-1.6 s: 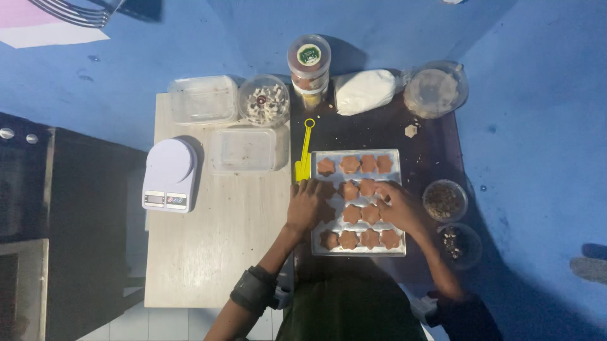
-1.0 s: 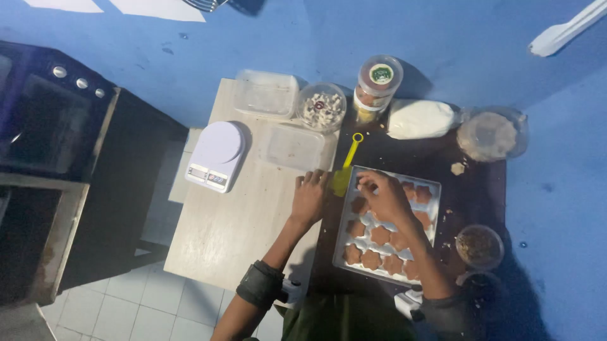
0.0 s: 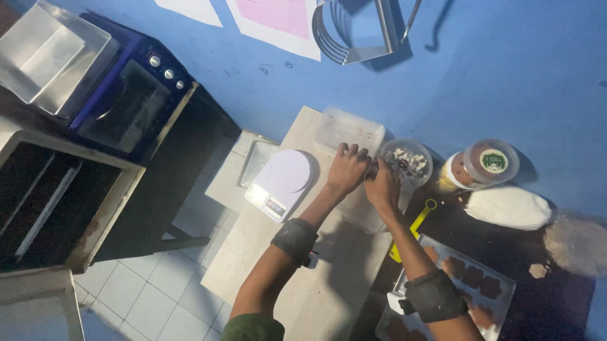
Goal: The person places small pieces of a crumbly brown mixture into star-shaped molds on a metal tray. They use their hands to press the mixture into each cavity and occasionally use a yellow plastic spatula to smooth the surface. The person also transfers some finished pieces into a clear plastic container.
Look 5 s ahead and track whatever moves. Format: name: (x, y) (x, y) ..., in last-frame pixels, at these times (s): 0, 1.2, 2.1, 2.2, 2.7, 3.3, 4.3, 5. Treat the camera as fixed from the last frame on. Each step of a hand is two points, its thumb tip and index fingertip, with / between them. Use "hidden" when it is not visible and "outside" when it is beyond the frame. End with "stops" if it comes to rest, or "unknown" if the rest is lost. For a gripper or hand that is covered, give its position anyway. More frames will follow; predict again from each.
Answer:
clear rectangular plastic lid: (361, 201) (358, 227) (351, 278) (347, 279) (348, 277) (361, 281) (368, 290) (368, 290)
clear shallow plastic container: hidden (354, 218) (351, 233) stops
left hand: (367, 169)/(365, 164) (349, 278)/(355, 265) (355, 338)/(361, 325) (355, 338)/(359, 326) (361, 326)/(362, 314) (383, 316)/(384, 302) (454, 335)/(468, 324) outside/(479, 340)
right hand: (371, 173)/(375, 159) (383, 230)/(389, 221) (376, 274)/(376, 266) (375, 275)/(374, 266) (381, 273)/(374, 265) (412, 287)/(413, 274) outside outside

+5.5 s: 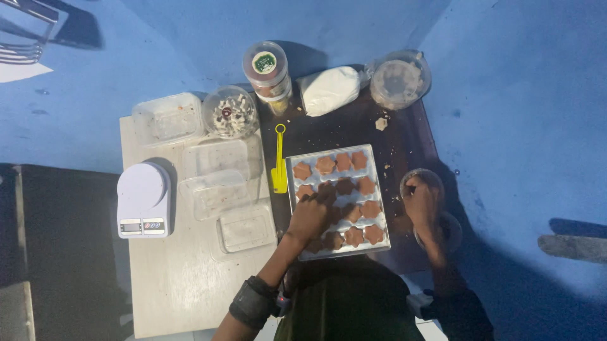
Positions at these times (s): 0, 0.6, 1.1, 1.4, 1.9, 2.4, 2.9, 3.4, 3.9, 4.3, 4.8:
left hand: (325, 215)/(332, 197) (318, 217)/(322, 199) (316, 218)/(317, 201) (318, 217)/(318, 205) (317, 221)/(316, 211) (310, 228)/(313, 212) (311, 227)/(314, 211) (310, 224)/(312, 210) (309, 225)/(311, 210) (313, 224)/(312, 212) (314, 223)/(314, 210)
right hand: (406, 187)/(407, 182) (405, 190)/(408, 183) (402, 187)/(405, 181) (405, 185)/(407, 177) (412, 186)/(409, 180) (403, 184)/(404, 179) (353, 207)/(349, 200) (330, 212)/(328, 203) stops

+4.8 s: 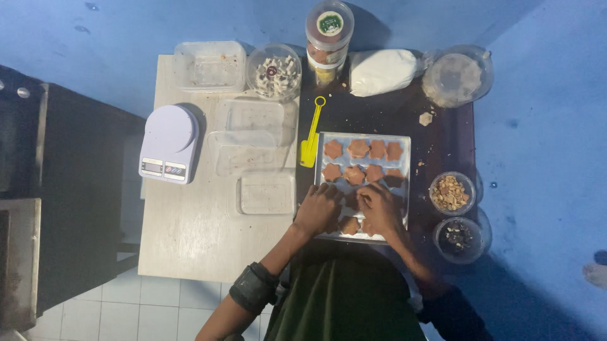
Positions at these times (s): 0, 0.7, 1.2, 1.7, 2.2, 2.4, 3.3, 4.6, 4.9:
left hand: (338, 207)/(340, 195) (341, 214)/(350, 198) (362, 209)/(373, 196) (360, 202)/(375, 186) (351, 202)/(364, 179) (341, 199)/(354, 179) (337, 203)/(348, 183) (342, 210)/(343, 196) (341, 211)/(343, 201)
right hand: (359, 199)/(359, 193) (442, 190)/(444, 182) (434, 187)/(438, 182) (441, 189)/(444, 184) (439, 192)/(441, 184) (421, 192)/(420, 182) (357, 206)/(356, 201) (362, 204)/(363, 196) (361, 204)/(362, 200)

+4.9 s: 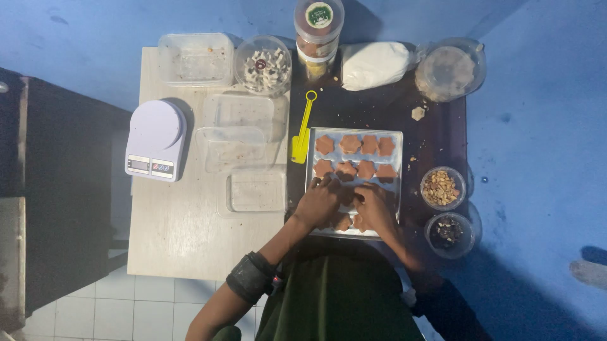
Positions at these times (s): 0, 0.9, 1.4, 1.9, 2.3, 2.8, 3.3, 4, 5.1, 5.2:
left hand: (334, 205)/(336, 195) (353, 195)/(360, 174) (353, 184)/(359, 170) (348, 188)/(353, 165) (332, 188)/(339, 172) (332, 193)/(340, 177) (331, 201)/(338, 184) (328, 200)/(333, 183) (331, 201)/(333, 189) (331, 201)/(334, 191)
right hand: (354, 198)/(355, 194) (421, 183)/(422, 177) (432, 179)/(436, 173) (430, 175)/(434, 172) (432, 178)/(434, 174) (405, 178)/(406, 170) (351, 192)/(354, 185) stops

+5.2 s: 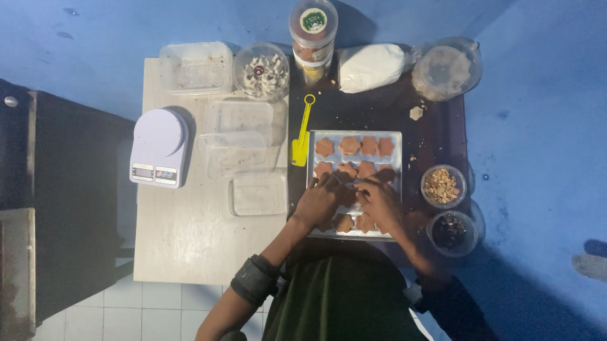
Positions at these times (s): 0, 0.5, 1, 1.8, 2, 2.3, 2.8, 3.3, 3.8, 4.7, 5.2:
left hand: (333, 205)/(336, 194) (332, 202)/(339, 187) (346, 198)/(350, 184) (390, 184)/(403, 172) (395, 190)/(404, 175) (385, 183)/(393, 171) (362, 180)/(362, 172) (342, 183)/(345, 169) (336, 189)/(336, 178) (333, 192)/(344, 170) (332, 193)/(343, 171)
right hand: (357, 194)/(355, 185) (356, 200)/(353, 192) (363, 196)/(364, 186) (430, 191)/(431, 180) (431, 191)/(432, 181) (429, 188)/(432, 181) (401, 186)/(401, 178) (352, 202)/(351, 197) (349, 202)/(348, 195) (349, 204)/(348, 201) (351, 208)/(350, 201)

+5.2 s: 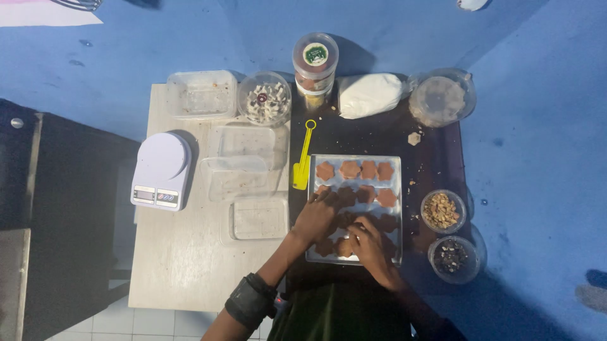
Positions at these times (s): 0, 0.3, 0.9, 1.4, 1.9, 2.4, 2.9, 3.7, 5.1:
brown star-shaped cookie: (346, 221) (346, 221) (346, 221) (346, 221) (346, 221) (346, 221) (356, 224) (348, 215) (330, 190)
left hand: (333, 221)/(345, 199) (330, 242)/(340, 215) (337, 233)/(336, 222) (335, 236)/(342, 216) (335, 225)/(339, 217) (334, 227)/(339, 214) (341, 231)/(344, 215) (327, 229)/(336, 204) (287, 197)/(293, 178)
right hand: (352, 236)/(351, 229) (354, 235)/(353, 228) (364, 229)/(360, 217) (362, 229)/(360, 214) (359, 226)/(359, 213) (358, 226)/(358, 212) (362, 220)/(362, 209) (352, 209)/(348, 200) (338, 187)/(333, 179)

